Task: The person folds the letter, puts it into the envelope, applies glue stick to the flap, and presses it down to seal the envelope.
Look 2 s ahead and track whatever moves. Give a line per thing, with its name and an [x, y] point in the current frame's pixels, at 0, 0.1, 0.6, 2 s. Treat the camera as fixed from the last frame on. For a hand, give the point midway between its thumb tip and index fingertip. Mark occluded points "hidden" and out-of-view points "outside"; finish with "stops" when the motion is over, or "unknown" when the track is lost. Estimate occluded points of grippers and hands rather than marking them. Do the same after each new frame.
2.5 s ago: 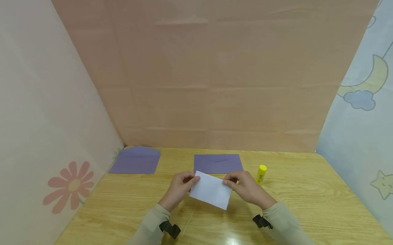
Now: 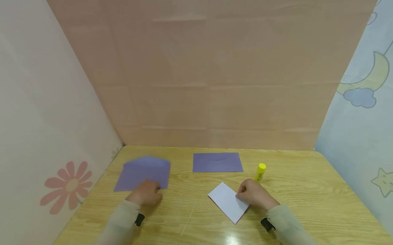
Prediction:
folded white letter: [228, 202] [229, 202] [229, 201] [226, 179]
purple envelope: [143, 174] [146, 176] [164, 186] [207, 198]
left hand: [162, 195] [166, 198] [182, 213] [231, 237]
right hand: [243, 199] [243, 199] [243, 198] [241, 178]

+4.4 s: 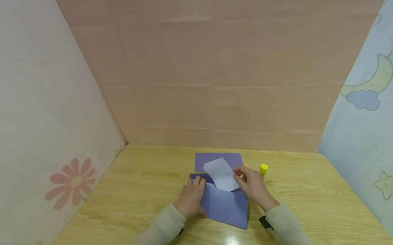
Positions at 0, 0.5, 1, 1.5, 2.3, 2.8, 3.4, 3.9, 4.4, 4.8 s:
folded white letter: [222, 174] [219, 178] [221, 182] [216, 182] [228, 162] [225, 163] [229, 170] hidden hidden hidden
purple envelope: [220, 201] [220, 201] [220, 201] [220, 201] [218, 177] [215, 175] [217, 176] stops
left hand: [209, 204] [208, 203] [209, 204] [209, 204] [198, 174] [207, 178] [203, 182] stops
right hand: [237, 177] [233, 180] [235, 181] [229, 187] [234, 177] [234, 173] [235, 173] [230, 179] stops

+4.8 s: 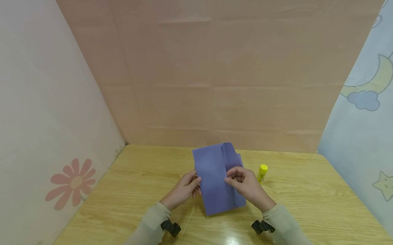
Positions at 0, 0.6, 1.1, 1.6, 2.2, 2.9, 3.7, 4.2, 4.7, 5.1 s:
purple envelope: [217, 178] [218, 179] [219, 182] [225, 201] [219, 195] [219, 193] stops
left hand: [201, 183] [203, 184] [212, 185] [201, 184] [197, 195] [199, 202] [201, 201] [191, 193] [191, 193] [195, 192]
right hand: [229, 181] [229, 182] [229, 182] [231, 194] [225, 189] [226, 199] [252, 165] [266, 171] [267, 179] [259, 177]

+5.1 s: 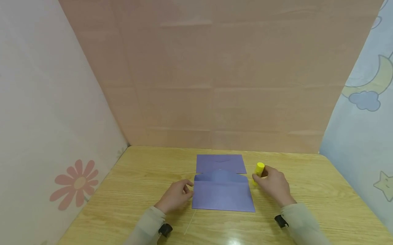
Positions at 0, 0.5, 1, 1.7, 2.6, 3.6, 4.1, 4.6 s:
yellow glue stick: [258, 174] [233, 181] [216, 190] [212, 191] [216, 193] [209, 174] [196, 176] [197, 178]
yellow glue stick cap: [260, 166] [231, 168] [213, 176] [209, 176] [183, 170] [174, 187] stops
left hand: [197, 192] [213, 184] [217, 177] [214, 176] [187, 172] [199, 207] [209, 219] [210, 224]
right hand: [261, 177] [234, 183] [215, 194] [211, 195] [213, 196] [210, 177] [196, 180] [197, 182]

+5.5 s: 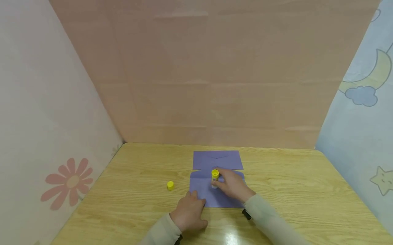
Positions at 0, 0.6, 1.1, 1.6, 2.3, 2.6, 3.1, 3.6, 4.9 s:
yellow glue stick: [215, 178] [230, 177] [241, 177] [249, 174] [247, 172] [245, 172] [241, 174] [234, 175] [218, 186]
yellow glue stick cap: [170, 185] [170, 185] [170, 185] [170, 185] [171, 184] [172, 184] [170, 183] [179, 179] [203, 180]
left hand: [207, 219] [208, 219] [207, 220] [208, 215] [185, 187] [175, 186] [173, 187] [183, 182] [206, 182]
right hand: [215, 181] [232, 180] [244, 177] [251, 178] [252, 176] [251, 180] [248, 181] [239, 179] [217, 190]

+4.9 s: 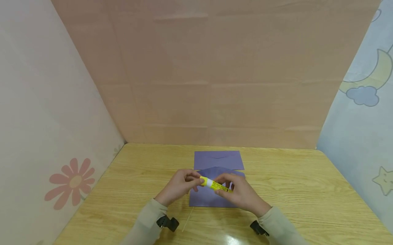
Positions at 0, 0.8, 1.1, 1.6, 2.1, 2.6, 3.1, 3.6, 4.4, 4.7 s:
yellow glue stick: [218, 186] [217, 186] [216, 186] [226, 182] [247, 172] [259, 174] stops
yellow glue stick cap: [203, 180] [206, 181] [207, 181] [220, 176] [244, 163] [261, 167] stops
left hand: [206, 182] [210, 184] [211, 186] [204, 189] [200, 188] [201, 188] [201, 187] [202, 189] [205, 195] [211, 196]
right hand: [217, 190] [217, 191] [217, 192] [229, 184] [250, 176] [263, 176] [266, 178] [260, 199] [228, 193] [219, 194]

